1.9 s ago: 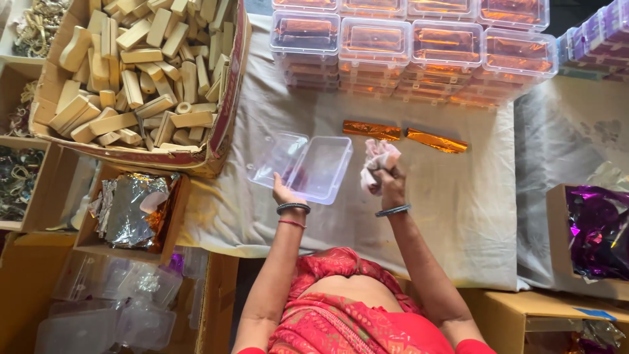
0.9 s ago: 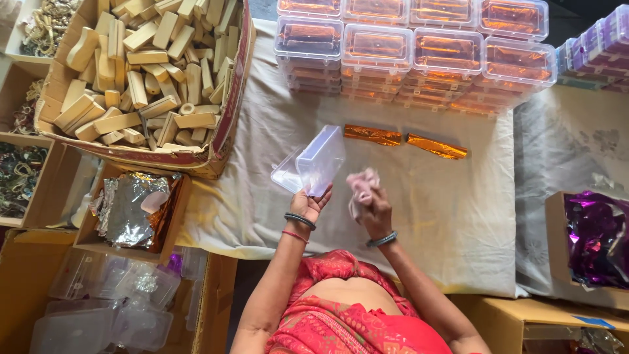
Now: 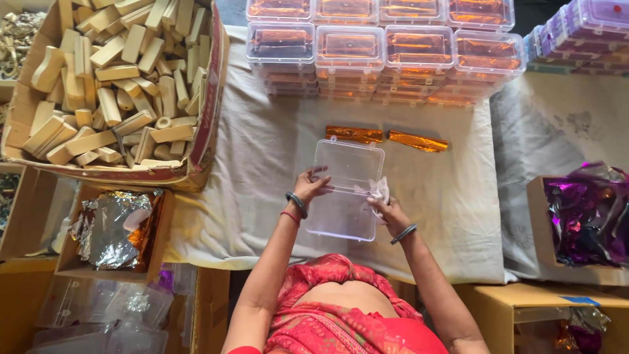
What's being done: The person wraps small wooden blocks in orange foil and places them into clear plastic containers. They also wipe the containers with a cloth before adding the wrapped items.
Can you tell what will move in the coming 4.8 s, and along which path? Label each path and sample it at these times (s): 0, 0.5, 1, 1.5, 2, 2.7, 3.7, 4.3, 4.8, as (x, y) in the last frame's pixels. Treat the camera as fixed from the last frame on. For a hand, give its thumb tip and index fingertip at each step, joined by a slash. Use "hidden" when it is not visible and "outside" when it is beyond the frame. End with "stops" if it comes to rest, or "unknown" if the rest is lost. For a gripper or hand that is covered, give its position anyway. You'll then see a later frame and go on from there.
clear hinged plastic container: (345, 191) (359, 178) stops
pale pink cloth: (378, 194) (413, 170) (378, 151) (339, 155) (330, 162) (365, 168) (339, 192) (339, 196) (443, 197)
left hand: (328, 177)/(327, 168) (343, 219)/(331, 191) (343, 212)/(324, 187) (346, 212)/(327, 188) (346, 215)/(327, 190) (348, 215)/(329, 190) stops
right hand: (370, 199)/(371, 199) (401, 171)/(410, 168) (376, 165)/(381, 146) (349, 165)/(338, 154) (339, 173)/(329, 156) (378, 178)/(368, 169) (338, 203)/(333, 183) (342, 211)/(335, 192) (441, 205)/(444, 193)

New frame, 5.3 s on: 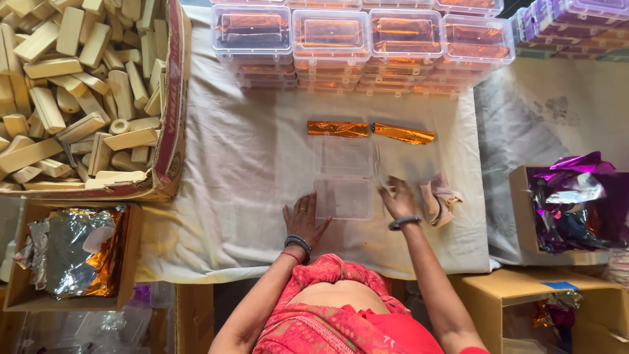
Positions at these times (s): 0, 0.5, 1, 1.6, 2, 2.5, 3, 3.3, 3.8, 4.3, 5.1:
clear hinged plastic container: (345, 179) (339, 180) (275, 198) (336, 187) (343, 186) (344, 180) stops
orange foil-wrapped block: (337, 129) (337, 129) (337, 129) (337, 129) (337, 129) (337, 129) (332, 131) (332, 133) (353, 146) (343, 194) (336, 197)
left hand: (330, 219)/(313, 190) (322, 218)/(298, 185) (279, 204)/(257, 191) (316, 205)/(297, 180) (328, 230)/(313, 190) (327, 229)/(312, 190) (327, 230)/(314, 191) (328, 230)/(314, 192) (331, 224)/(315, 184) (319, 199)/(313, 171) (323, 197)/(321, 192)
right hand: (380, 188)/(390, 176) (356, 183)/(356, 180) (297, 189)/(288, 185) (356, 182)/(350, 179) (358, 183)/(373, 163) (347, 128)/(344, 121) (342, 136)/(341, 126) (342, 140)/(342, 128) (360, 153)/(361, 143) (351, 200)/(348, 185) (348, 202)/(341, 188)

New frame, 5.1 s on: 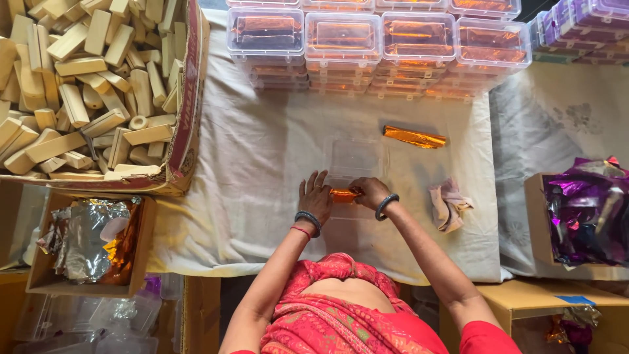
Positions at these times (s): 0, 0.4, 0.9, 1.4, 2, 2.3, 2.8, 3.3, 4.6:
orange foil-wrapped block: (344, 196) (345, 193) (355, 190) (353, 189) stops
orange foil-wrapped block: (414, 138) (414, 138) (414, 138) (414, 138) (414, 138) (414, 138) (414, 138) (408, 135) (349, 200)
left hand: (331, 196)/(330, 191) (331, 192)/(326, 190) (334, 204)/(334, 192) (333, 203)/(332, 186) (337, 205)/(328, 181) (333, 203)/(329, 178) (338, 205)/(326, 177) (335, 216)/(320, 185) (336, 212)/(329, 183)
right hand: (356, 202)/(350, 188) (358, 198)/(355, 187) (376, 200)/(374, 186) (376, 200)/(376, 196) (376, 199)/(374, 190) (377, 195)/(374, 185) (384, 189)/(385, 181) (415, 141)/(415, 126) (353, 203)/(347, 192)

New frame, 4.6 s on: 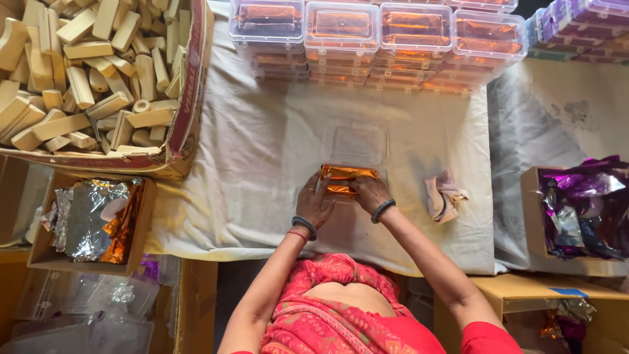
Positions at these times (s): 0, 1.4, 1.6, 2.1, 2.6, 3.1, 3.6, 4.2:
clear hinged plastic container: (352, 165) (352, 165) (352, 165) (352, 165) (352, 165) (354, 167) (351, 186) (350, 185)
left hand: (334, 201)/(328, 173) (326, 191)/(329, 183) (324, 187)/(325, 172) (335, 185)/(328, 168) (325, 194)/(319, 176) (327, 185)/(316, 174) (317, 183)/(318, 184) (322, 191)/(318, 187)
right hand: (351, 193)/(346, 182) (373, 198)/(373, 190) (377, 195)/(377, 185) (373, 187)/(374, 177) (384, 165)/(389, 155) (393, 146)/(388, 144) (376, 192)/(383, 175) (373, 194)/(381, 177)

